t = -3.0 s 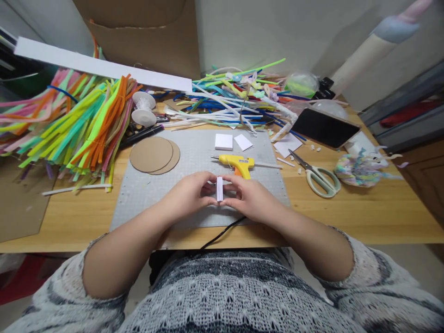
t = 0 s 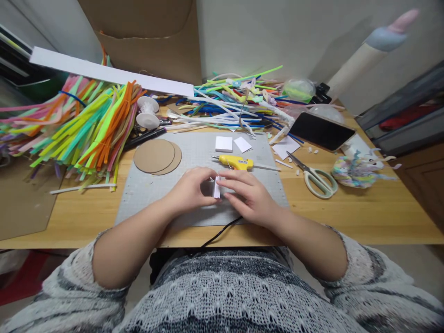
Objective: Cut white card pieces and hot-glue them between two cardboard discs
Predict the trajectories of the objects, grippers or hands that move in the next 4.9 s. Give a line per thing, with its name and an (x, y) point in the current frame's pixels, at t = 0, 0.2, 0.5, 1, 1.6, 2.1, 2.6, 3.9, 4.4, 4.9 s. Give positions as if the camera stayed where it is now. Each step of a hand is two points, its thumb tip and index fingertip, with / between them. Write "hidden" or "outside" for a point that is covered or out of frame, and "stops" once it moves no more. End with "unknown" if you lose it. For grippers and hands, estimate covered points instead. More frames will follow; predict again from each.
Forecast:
white card stack: (216, 188) (215, 185) (216, 185) (216, 185) (218, 184) (203, 164) (184, 154) (224, 193) stops
left hand: (221, 199)/(218, 182) (219, 198)/(216, 182) (219, 199)/(216, 183) (221, 204)/(216, 183) (220, 199)/(221, 173) (205, 174)/(199, 154) (190, 157)/(181, 148) (224, 198)/(224, 191) (222, 196)/(224, 188) (226, 198)/(225, 192)
right hand: (229, 196)/(216, 186) (230, 197)/(212, 191) (232, 196)/(213, 194) (229, 197)/(210, 196) (240, 178)/(236, 165) (247, 164)/(242, 163) (242, 168)/(240, 165) (229, 196)/(222, 191) (230, 194)/(225, 187) (229, 195)/(222, 191)

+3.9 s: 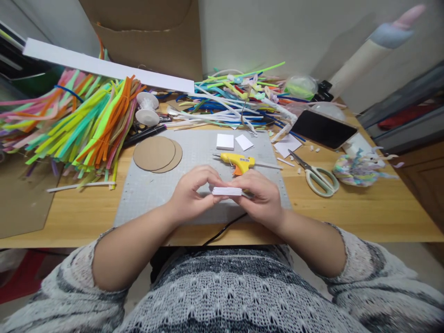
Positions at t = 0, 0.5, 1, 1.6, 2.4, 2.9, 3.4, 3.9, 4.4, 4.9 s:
white card stack: (227, 191) (230, 189) (230, 191) (233, 189) (226, 189) (226, 189) (223, 180) (188, 148) (200, 137) (206, 138)
yellow hot glue gun: (239, 162) (239, 162) (239, 162) (239, 162) (239, 162) (239, 162) (239, 162) (239, 164) (265, 144) (279, 137)
left hand: (227, 196)/(226, 189) (225, 194)/(227, 186) (229, 196)/(228, 190) (224, 189)/(227, 186) (229, 194)/(227, 187) (228, 195)/(229, 186) (222, 183)/(221, 178) (186, 151)/(179, 135) (205, 147)/(194, 128) (207, 147)/(207, 131)
right hand: (231, 194)/(225, 189) (233, 192)/(228, 185) (232, 193)/(225, 189) (232, 195)/(229, 187) (232, 190)/(228, 187) (230, 193)/(225, 185) (234, 183)/(228, 174) (239, 178)/(249, 181) (258, 166)/(260, 156) (267, 156)/(273, 151)

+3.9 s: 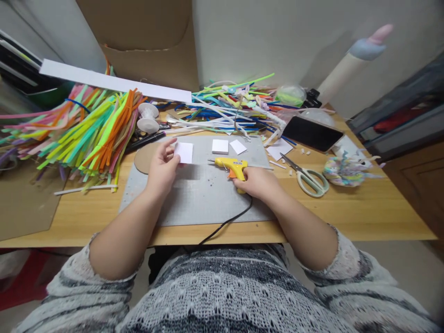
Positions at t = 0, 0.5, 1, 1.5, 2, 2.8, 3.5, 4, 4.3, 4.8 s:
white card stack: (184, 153) (196, 143) (202, 144) (213, 146) (207, 155) stops
white card stack: (220, 146) (220, 146) (220, 146) (224, 147) (224, 156) stops
yellow hot glue gun: (232, 167) (253, 148) (267, 142) (265, 143) (270, 146) (266, 148) (237, 170) (233, 172) (243, 164) (304, 138)
brown cardboard disc: (147, 157) (147, 157) (147, 157) (147, 157) (156, 158) (195, 188) (192, 187) (193, 186) (169, 184) (166, 184)
brown cardboard disc: hidden hidden hidden hidden (173, 159) (209, 189) (219, 192) (217, 191) (215, 189) (224, 184)
left hand: (183, 156)/(176, 141) (201, 152)/(191, 135) (203, 152)/(204, 137) (220, 157)/(216, 143) (176, 160)/(155, 142) (205, 201)/(205, 167) (206, 208)/(208, 180) (201, 206)/(193, 172) (175, 204)/(176, 170) (219, 206)/(219, 178)
right hand: (233, 180)/(243, 183) (248, 168)/(250, 159) (257, 159)/(262, 154) (256, 160)/(260, 153) (255, 162)/(259, 156) (251, 164)/(255, 159) (231, 185)/(223, 175) (225, 185)/(220, 176) (234, 178)/(232, 171) (284, 148)/(284, 142)

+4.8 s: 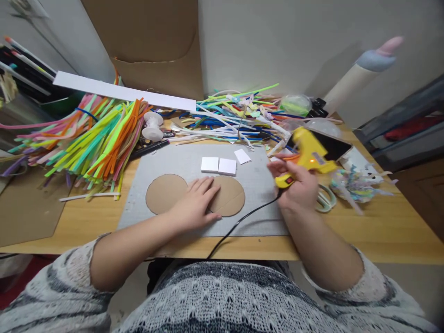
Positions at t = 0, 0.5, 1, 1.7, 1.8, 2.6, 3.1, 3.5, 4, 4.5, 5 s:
white card stack: (210, 165) (210, 165) (209, 162) (226, 186) (224, 188) (217, 190) stops
white card stack: (227, 166) (227, 166) (227, 166) (227, 166) (227, 166) (227, 166) (227, 166) (229, 165) (226, 215) (223, 211) (222, 209)
yellow hot glue gun: (309, 155) (272, 162) (265, 165) (255, 170) (255, 171) (247, 178) (272, 166) (271, 165) (271, 167) (245, 176) (247, 176)
left hand: (220, 219)/(221, 189) (182, 155)/(178, 143) (210, 170)/(208, 159) (223, 202)/(220, 172) (219, 204)/(218, 176) (211, 211)/(213, 197) (206, 188)/(210, 179) (223, 169)/(229, 159) (219, 225)/(222, 214) (218, 222)/(222, 216) (218, 222)/(221, 214)
right hand: (288, 163)/(289, 157) (267, 163)/(259, 170) (256, 164)/(252, 172) (247, 172)/(244, 170) (246, 174)/(242, 172) (240, 181)/(234, 180) (265, 167)/(258, 170) (264, 166)/(258, 171) (262, 168)/(256, 173) (239, 181)/(233, 178) (241, 181)/(235, 180)

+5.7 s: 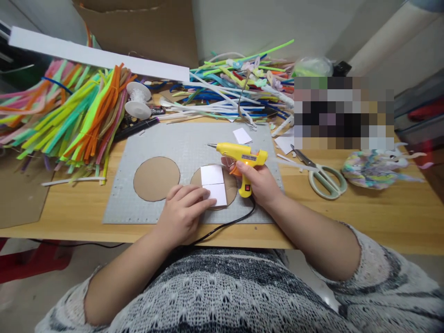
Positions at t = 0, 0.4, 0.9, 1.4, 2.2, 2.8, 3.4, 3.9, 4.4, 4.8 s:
white card stack: (212, 175) (213, 172) (212, 173) (213, 170) (212, 175) (212, 175) (214, 174) (200, 156) (205, 161) (201, 156)
white card stack: (215, 195) (216, 189) (217, 181) (213, 178) (220, 203) (188, 148) (182, 139) stops
yellow hot glue gun: (243, 158) (251, 153) (251, 151) (250, 152) (254, 153) (255, 150) (256, 149) (255, 152) (246, 162) (252, 157)
left hand: (198, 205)/(217, 202) (215, 195)/(218, 177) (222, 198)/(219, 178) (212, 182)/(216, 171) (215, 213)/(218, 203) (191, 155)/(189, 148) (216, 185)/(217, 170) (196, 153)/(205, 148) (202, 162)/(211, 154) (198, 156)/(207, 150)
right hand: (237, 162)/(231, 165) (242, 157)/(236, 159) (243, 156)/(236, 159) (243, 155)/(236, 153) (246, 154)/(241, 157) (248, 152)/(242, 160) (248, 151)/(243, 156) (248, 161)/(240, 160) (242, 162)/(236, 174) (247, 157)/(245, 172)

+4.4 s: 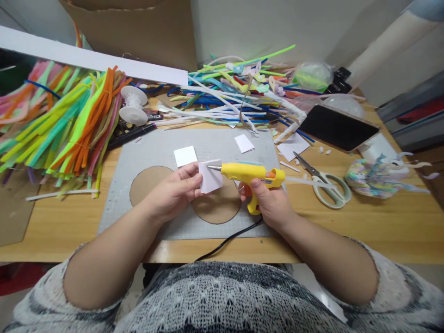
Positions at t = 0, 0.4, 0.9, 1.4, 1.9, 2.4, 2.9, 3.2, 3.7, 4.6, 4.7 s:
white card stack: (210, 176) (206, 171) (202, 165) (205, 167) (198, 161) (198, 162) (197, 161) (199, 166) (214, 184) (217, 180) (213, 177)
yellow hot glue gun: (253, 177) (260, 171) (255, 178) (253, 177) (255, 176) (248, 179) (252, 174) (262, 166) (257, 162) (252, 164) (251, 163)
left hand: (206, 176)/(215, 166) (202, 171)/(211, 162) (199, 167)/(204, 156) (201, 169)/(205, 156) (193, 166)/(195, 150) (195, 166)/(196, 150) (193, 167)/(195, 150) (198, 175)/(199, 156) (217, 194)/(220, 180) (221, 201)/(226, 180) (227, 213)/(231, 186)
right hand: (251, 178)/(243, 187) (255, 172)/(251, 185) (252, 182)/(241, 185) (249, 180)/(248, 192) (247, 180)/(242, 185) (244, 183)/(243, 195) (244, 177)/(247, 191) (258, 166)/(250, 173) (257, 166)/(245, 167) (251, 166)/(239, 164) (251, 166)/(238, 164)

